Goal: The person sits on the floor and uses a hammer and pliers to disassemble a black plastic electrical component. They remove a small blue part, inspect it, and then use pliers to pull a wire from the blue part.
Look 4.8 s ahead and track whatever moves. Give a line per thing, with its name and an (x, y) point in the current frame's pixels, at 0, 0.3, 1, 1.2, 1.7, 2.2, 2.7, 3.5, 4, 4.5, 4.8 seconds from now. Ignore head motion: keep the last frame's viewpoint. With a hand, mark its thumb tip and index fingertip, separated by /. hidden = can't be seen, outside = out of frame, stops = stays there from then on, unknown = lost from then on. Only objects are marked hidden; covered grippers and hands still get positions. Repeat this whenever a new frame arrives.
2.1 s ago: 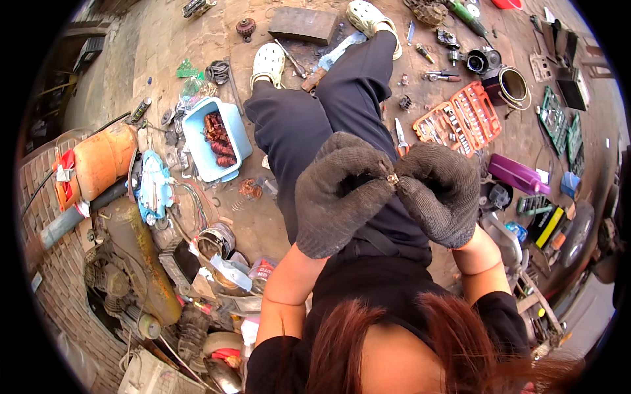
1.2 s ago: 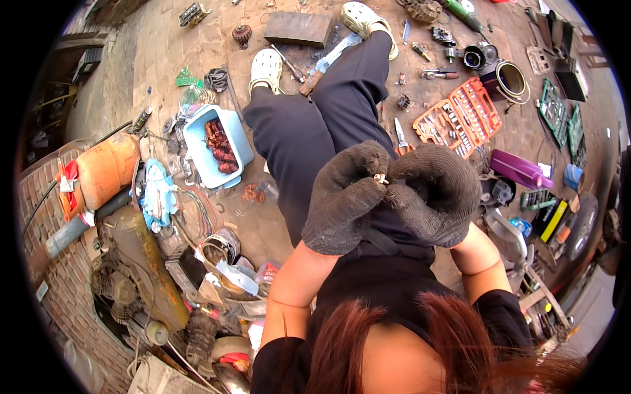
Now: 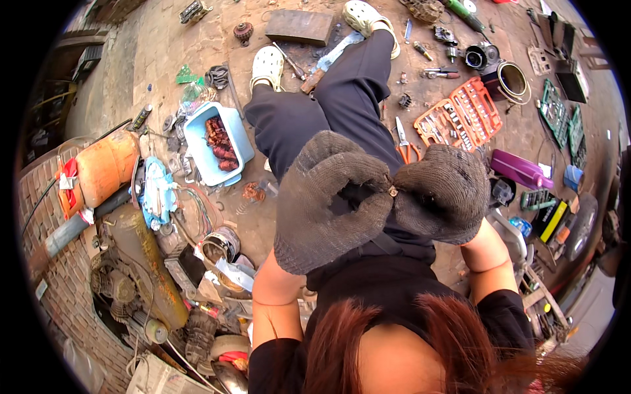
small metal contact terminal: (392, 191) (393, 190) (402, 187) hidden hidden hidden hidden hidden hidden (205, 96) hidden
left hand: (377, 195)/(375, 179) (382, 197)/(379, 175) (390, 196)/(393, 172) (385, 197)/(391, 179) (297, 176)/(283, 164) (290, 116)/(283, 108) (291, 92)/(285, 87) (191, 78)/(185, 70) (174, 113)/(169, 107) (201, 102)/(199, 90) (205, 114)/(206, 104)
right hand: (398, 198)/(398, 180) (400, 198)/(399, 179) (402, 194)/(398, 183) (399, 196)/(390, 184) (472, 98)/(464, 97) (418, 123)/(417, 124) (440, 91)/(434, 90) (345, 88)/(347, 83) (371, 149)/(382, 149) (366, 142)/(376, 139) (363, 153)/(371, 147)

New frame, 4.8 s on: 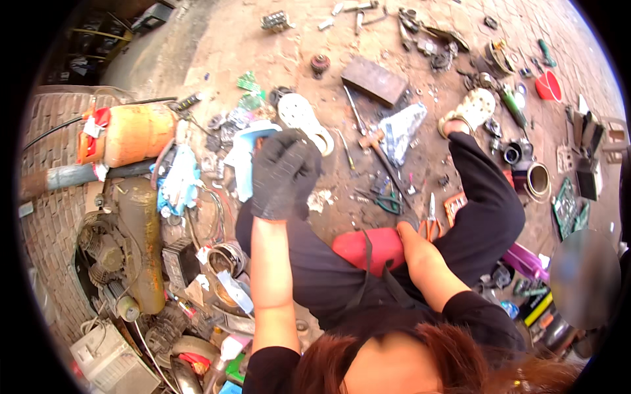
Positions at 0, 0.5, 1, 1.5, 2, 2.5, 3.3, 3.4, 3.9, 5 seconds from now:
small metal contact terminal: hidden hidden hidden (437, 269) (350, 264) (346, 253) (354, 268) (358, 274) (366, 288) (366, 280)
long screwdriver with dark handle: hidden (405, 199) (402, 205) (407, 239) (414, 325) (414, 320) (423, 307) (423, 308) (416, 310) (423, 308)
left hand: (301, 149)/(302, 139) (347, 201)/(348, 191) (409, 298)/(420, 288) (410, 263)/(420, 247) (338, 271)/(341, 249) (341, 261)/(335, 242) (355, 278)/(345, 260) (361, 285)/(350, 265) (371, 299)/(356, 281) (363, 293)/(356, 271)
right hand: (393, 216)/(401, 212) (405, 210)/(411, 207) (399, 213)/(401, 209) (432, 242)/(426, 232) (451, 306)/(451, 279) (451, 308)/(459, 278) (444, 301)/(457, 276) (443, 298)/(455, 271) (436, 297)/(448, 270) (432, 294)/(430, 275)

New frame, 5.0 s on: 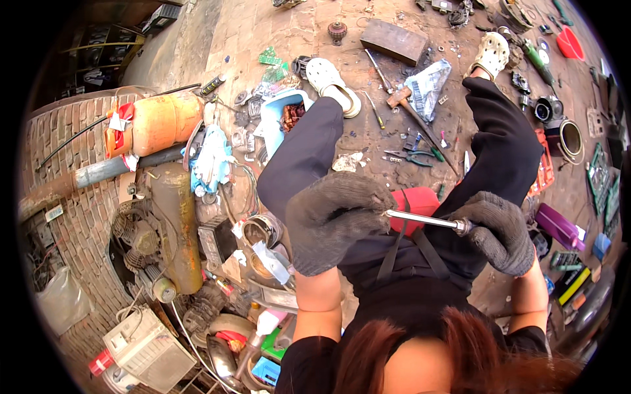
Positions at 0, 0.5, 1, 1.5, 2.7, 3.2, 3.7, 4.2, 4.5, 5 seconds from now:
small metal contact terminal: (386, 213) (396, 217) (401, 221) (376, 156) hidden hidden hidden hidden hidden hidden
long screwdriver with dark handle: (446, 224) (450, 222) (456, 219) (392, 143) hidden hidden hidden hidden hidden hidden
left hand: (384, 228)/(375, 203) (397, 231)/(388, 206) (400, 233)/(388, 208) (373, 164)/(371, 155) (411, 41)/(414, 33) (416, 26)/(417, 21) (414, 29)/(416, 23) (418, 30)/(419, 22) (420, 32)/(421, 23) (426, 32)/(422, 25)
right hand: (465, 240)/(461, 219) (459, 243)/(474, 214) (461, 228)/(475, 205) (403, 158)/(406, 149) (485, 142)/(490, 141) (479, 135)/(484, 132) (483, 134)/(484, 135) (486, 146)/(484, 145) (476, 136)/(479, 137) (478, 127)/(482, 129)

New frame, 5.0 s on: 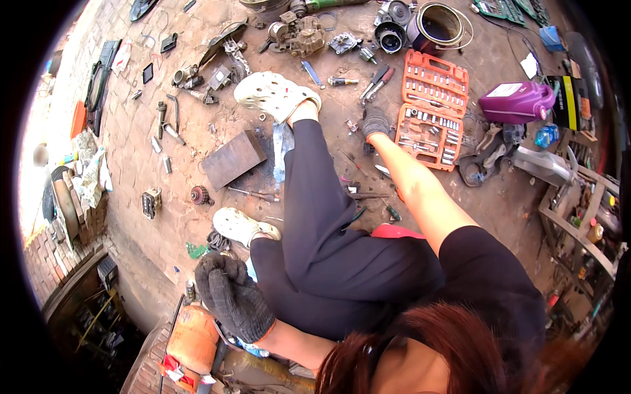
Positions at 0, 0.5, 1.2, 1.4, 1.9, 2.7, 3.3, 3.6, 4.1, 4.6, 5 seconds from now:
black plastic contactor housing: (329, 211) (329, 211) (329, 211) (329, 211) (329, 211) (329, 211) (329, 211) (329, 211) (329, 211) (329, 211) (330, 228)
left hand: (217, 274)/(209, 256) (218, 274)/(211, 254) (218, 273)/(211, 254) (219, 272)/(212, 251) (216, 271)/(217, 254) (210, 236)/(205, 221) (234, 270)/(226, 265) (230, 315)/(222, 308) (213, 329)/(207, 321) (220, 338)/(214, 331) (223, 317)/(217, 310)
right hand: (363, 119)/(368, 113) (382, 83)/(380, 81) (398, 67)/(395, 62) (378, 107)/(378, 101) (367, 97)/(369, 94) (397, 142)/(394, 138) (485, 115)/(480, 105) (496, 190)/(488, 166) (310, 207)/(309, 198) (334, 200)/(344, 176) (329, 195)/(339, 178)

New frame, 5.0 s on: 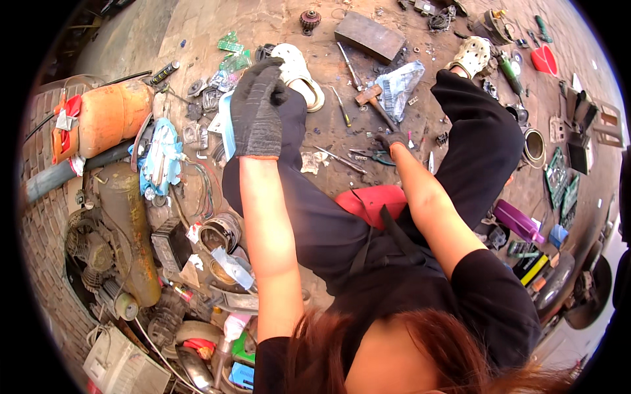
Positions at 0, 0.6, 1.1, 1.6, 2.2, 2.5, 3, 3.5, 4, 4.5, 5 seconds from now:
black plastic contactor housing: (378, 146) (376, 161) (373, 190) (374, 196) (410, 193) (424, 192) (412, 189) (382, 150) (375, 151) (380, 160) (383, 163)
blue plastic coil bobbin: hidden (385, 174) (384, 215) (391, 236) hidden hidden hidden (413, 190) (426, 190) (428, 188) (426, 194)
left hand: (275, 72)/(276, 63) (345, 145)/(388, 143) (341, 175)/(403, 171) (336, 207)/(399, 180) (395, 273)/(382, 192) (429, 241)/(416, 207) (415, 231)/(397, 198) (369, 170)/(375, 154) (353, 168)/(378, 155) (355, 169)/(379, 158) (361, 173)/(378, 157)
right hand: (375, 135)/(389, 135) (392, 202)/(401, 187) (388, 240)/(409, 197) (392, 254)/(410, 210) (442, 241)/(416, 182) (462, 238)/(430, 168) (458, 238)/(435, 168) (434, 188)/(416, 163) (444, 177)/(421, 161) (421, 178)/(413, 156) (415, 187)/(409, 162)

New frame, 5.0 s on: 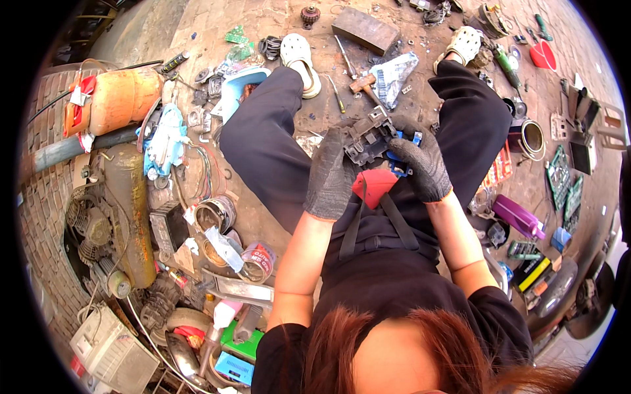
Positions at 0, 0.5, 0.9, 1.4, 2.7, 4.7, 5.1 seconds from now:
black plastic contactor housing: (370, 138) (345, 122) (339, 125) (335, 128) (351, 121) (370, 128) (370, 127)
blue plastic coil bobbin: (404, 155) (398, 149) (388, 133) (393, 119) hidden hidden hidden
left hand: (336, 130)/(357, 121) (336, 130)/(343, 115) (321, 126)/(332, 113) (323, 129)/(328, 118) (337, 131)/(340, 116) (339, 118)/(350, 109) (311, 116)/(352, 108)
right hand: (391, 146)/(386, 125) (424, 127)/(389, 112) (417, 125)/(388, 104) (399, 125)/(392, 113) (382, 108)/(382, 102) (396, 118)/(380, 105) (398, 119)/(385, 106)

